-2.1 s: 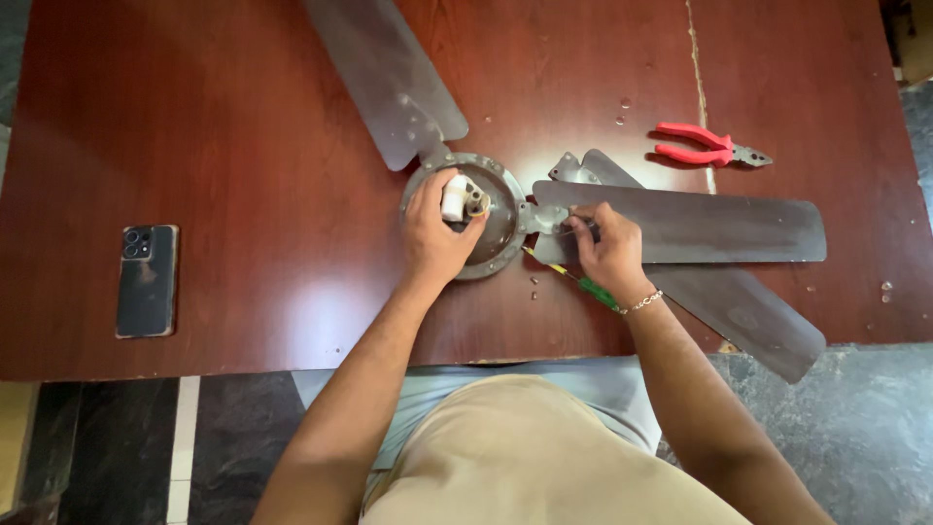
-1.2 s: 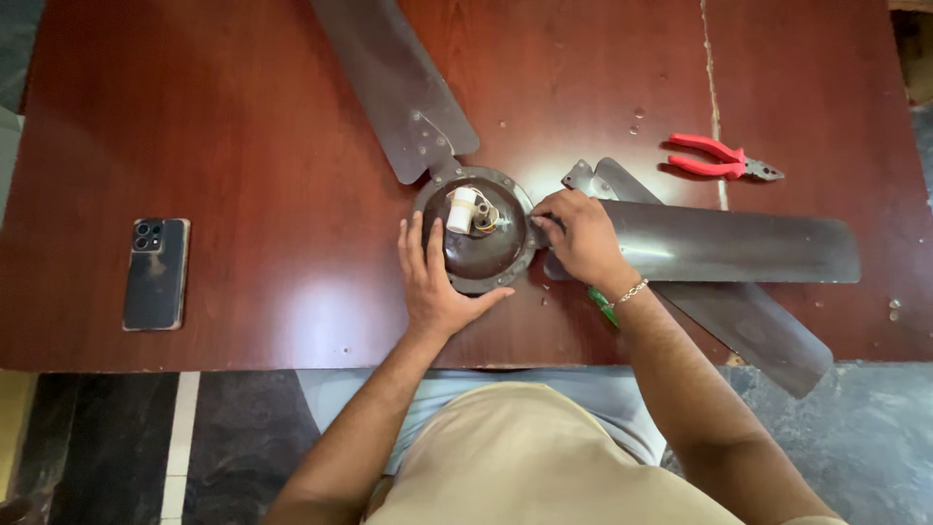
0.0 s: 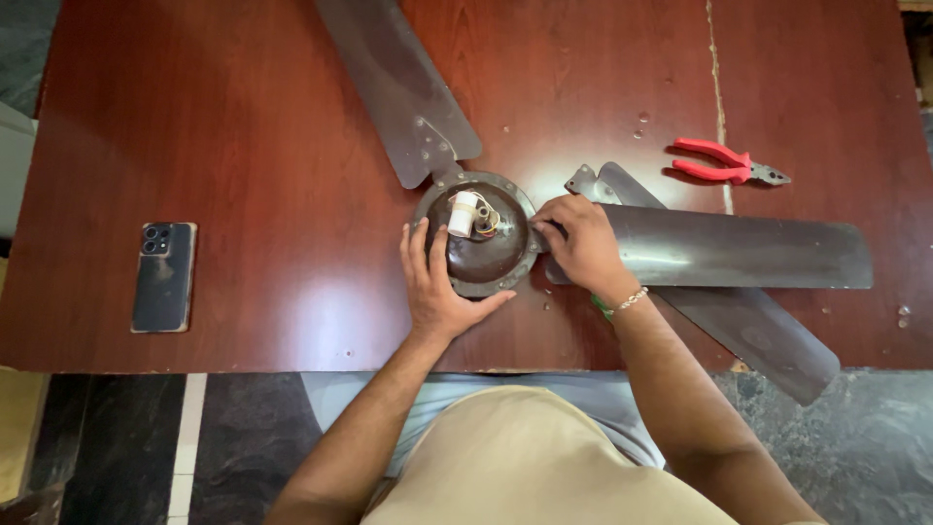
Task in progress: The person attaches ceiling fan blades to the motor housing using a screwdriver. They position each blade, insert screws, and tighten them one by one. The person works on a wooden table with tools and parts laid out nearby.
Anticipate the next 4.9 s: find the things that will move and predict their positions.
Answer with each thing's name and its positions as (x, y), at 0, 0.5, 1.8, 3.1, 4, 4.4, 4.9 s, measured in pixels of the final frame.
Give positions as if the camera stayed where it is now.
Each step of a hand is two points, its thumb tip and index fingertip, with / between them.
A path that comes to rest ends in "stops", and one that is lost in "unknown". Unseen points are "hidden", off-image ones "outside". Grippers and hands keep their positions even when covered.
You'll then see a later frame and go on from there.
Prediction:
green-handled screwdriver with yellow shaft: (595, 300) hidden hidden hidden (621, 305) (673, 271) (613, 215)
right hand: (540, 228)/(539, 222) (531, 222)/(537, 219) (531, 223)/(539, 219) (544, 226)/(546, 212) (634, 322)/(634, 303) (690, 292)/(708, 270) (622, 212)/(679, 188)

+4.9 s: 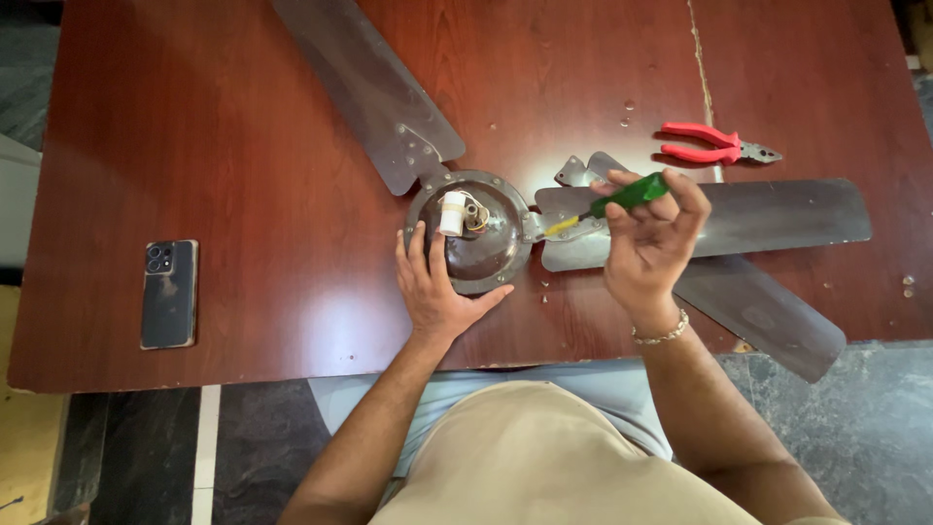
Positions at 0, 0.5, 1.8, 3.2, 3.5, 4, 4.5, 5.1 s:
green-handled screwdriver with yellow shaft: (598, 209) (576, 209) (554, 206) (559, 199) (554, 194) (558, 193) (565, 194) (569, 199)
right hand: (610, 206)/(663, 179) (579, 208)/(626, 183) (563, 202)/(584, 176) (566, 194)/(588, 168) (566, 195)/(587, 164) (554, 192)/(585, 167) (564, 189)/(595, 161) (580, 195)/(612, 168)

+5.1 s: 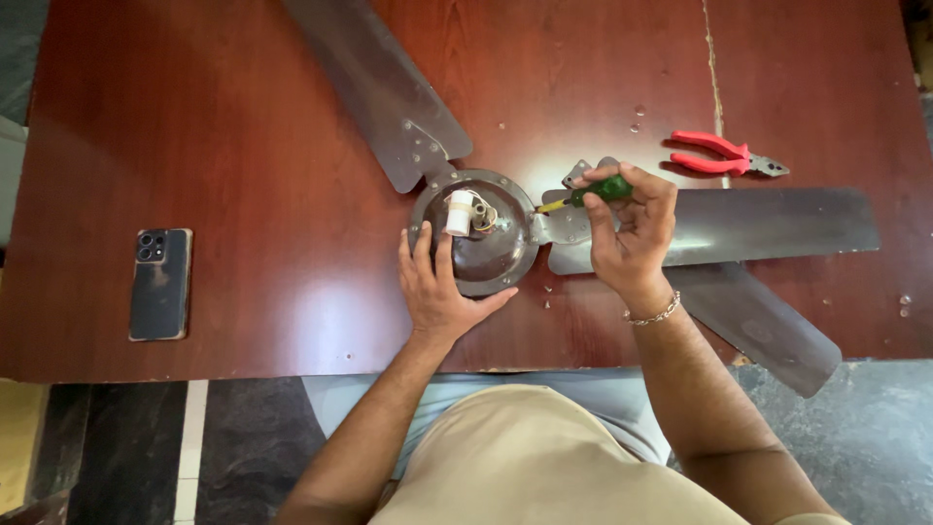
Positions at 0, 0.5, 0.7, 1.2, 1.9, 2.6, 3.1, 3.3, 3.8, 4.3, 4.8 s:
green-handled screwdriver with yellow shaft: (577, 198) (572, 202) (563, 199) (572, 196) (567, 187) (585, 186) (655, 238) (638, 238) (583, 258) (566, 257) (567, 255)
left hand: (509, 290)/(446, 229) (509, 291)/(445, 231) (510, 291)/(447, 231) (510, 293)/(447, 233) (509, 295)/(448, 235) (511, 291)/(447, 232) (507, 290)/(442, 241) (513, 297)/(467, 249) (498, 289)/(483, 253) stops
right hand: (588, 195)/(622, 168) (577, 200)/(615, 168) (575, 202)/(597, 165) (580, 187)/(621, 176) (581, 179)/(596, 145) (601, 179)/(633, 151) (686, 242)/(733, 238) (666, 245)/(708, 245) (594, 272)/(611, 272) (564, 274)/(578, 265) (564, 273)/(579, 262)

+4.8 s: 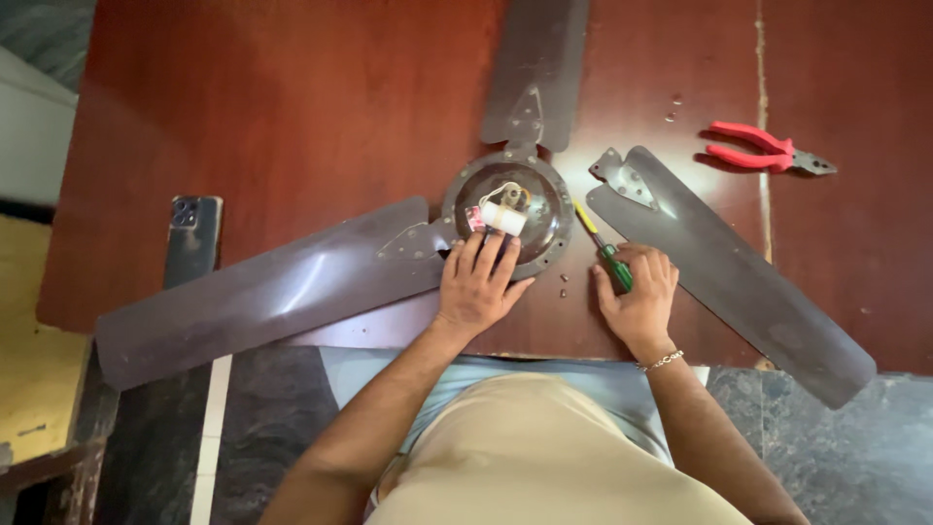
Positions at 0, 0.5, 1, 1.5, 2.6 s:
left hand: (530, 280)/(515, 241) (529, 282)/(516, 242) (530, 281)/(516, 242) (530, 281)/(516, 242) (346, 175)/(314, 162)

